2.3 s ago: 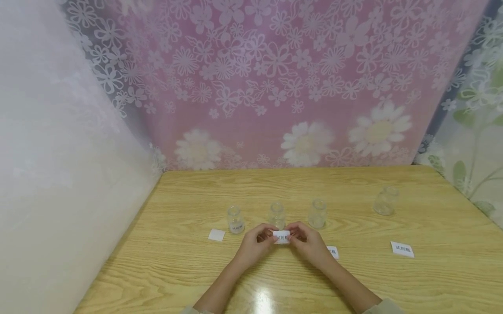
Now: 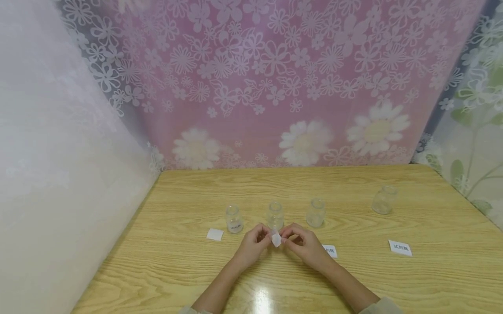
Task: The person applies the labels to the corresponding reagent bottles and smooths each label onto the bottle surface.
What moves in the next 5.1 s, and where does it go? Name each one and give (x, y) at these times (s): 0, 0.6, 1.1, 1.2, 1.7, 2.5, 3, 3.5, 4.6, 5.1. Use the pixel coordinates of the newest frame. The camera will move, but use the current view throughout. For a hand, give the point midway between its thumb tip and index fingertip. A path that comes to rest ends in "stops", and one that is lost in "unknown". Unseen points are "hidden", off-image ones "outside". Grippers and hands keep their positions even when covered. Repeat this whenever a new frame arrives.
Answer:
white printed label: (277, 239) (276, 240) (276, 241) (278, 240) (283, 231) stops
white backing paper: hidden (269, 236) (267, 234) (267, 233) (270, 243) (272, 248) stops
left hand: (277, 235) (271, 230) (267, 226) (267, 226) (270, 232) (272, 237) (275, 233) (286, 238) (284, 234) (280, 230)
right hand: (287, 240) (287, 240) (287, 240) (289, 239) (297, 232) (295, 233) (295, 233) (292, 235) (290, 230) (293, 230)

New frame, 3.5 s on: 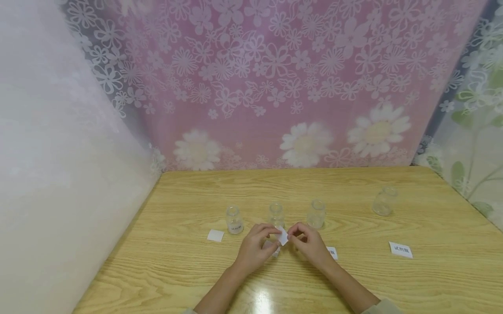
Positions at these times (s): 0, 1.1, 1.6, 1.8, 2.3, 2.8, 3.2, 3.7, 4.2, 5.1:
white printed label: (283, 235) (281, 232) (281, 233) (279, 232) (280, 229) (279, 227) stops
left hand: (286, 239) (284, 236) (280, 232) (277, 231) (279, 229) (280, 226) (279, 225) (278, 226) (278, 225) (275, 222)
right hand: (293, 236) (291, 231) (294, 231) (291, 233) (291, 229) (290, 226) stops

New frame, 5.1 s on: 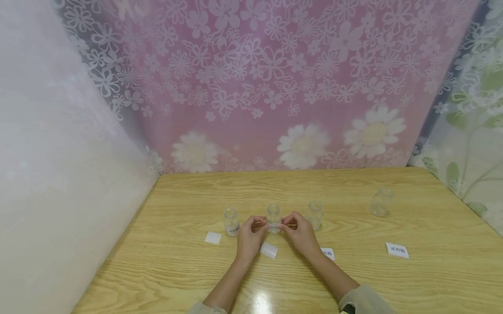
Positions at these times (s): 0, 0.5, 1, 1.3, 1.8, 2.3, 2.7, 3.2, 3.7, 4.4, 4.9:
right hand: (287, 224) (285, 221) (281, 219) (283, 219) (285, 219) (284, 221) (280, 221) (281, 222) (284, 219) (287, 216) (314, 226)

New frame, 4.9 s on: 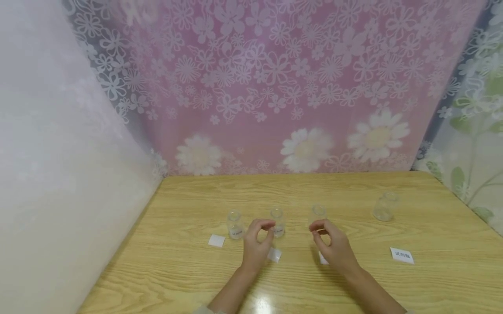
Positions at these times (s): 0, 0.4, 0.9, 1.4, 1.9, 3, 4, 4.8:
white printed label: (324, 258) (324, 258) (329, 256) (324, 251) (325, 250) (325, 248) (330, 246) (326, 246)
left hand: (280, 226) (317, 246) (328, 256) (323, 251) (322, 249) (323, 247) (325, 243) (326, 244)
right hand: (317, 230) (338, 244) (333, 255) (330, 250) (330, 249) (331, 247) (335, 237) (329, 245)

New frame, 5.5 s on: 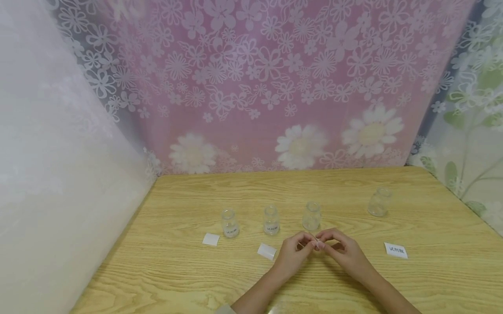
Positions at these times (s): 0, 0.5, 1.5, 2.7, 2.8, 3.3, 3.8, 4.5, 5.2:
white printed label: (318, 243) (317, 244) (327, 238) (330, 231) (330, 231) (328, 232) (324, 237) (324, 236) (322, 232)
white backing paper: hidden (311, 242) (311, 238) (318, 254) stops
left hand: (320, 242) (313, 238) (308, 231) (313, 243) (313, 243) (314, 236) (326, 237) (328, 236) (324, 232)
right hand: (324, 243) (326, 240) (338, 235) (342, 231) (343, 230) (340, 232) (332, 234) stops

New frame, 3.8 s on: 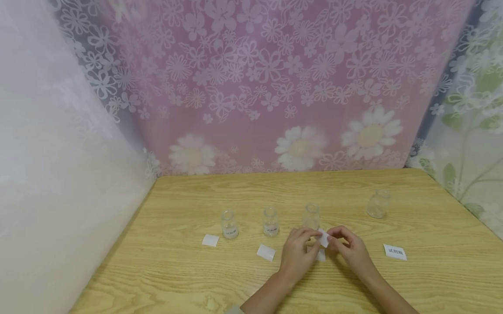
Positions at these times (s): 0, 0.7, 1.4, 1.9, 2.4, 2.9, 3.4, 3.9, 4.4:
white printed label: (324, 238) (324, 237) (321, 233) (318, 233) (316, 229) (314, 225) stops
left hand: (325, 238) (327, 237) (323, 233) (316, 231) (315, 230) (314, 226) stops
right hand: (332, 235) (330, 233) (331, 234) (330, 234) (326, 229) (324, 227) stops

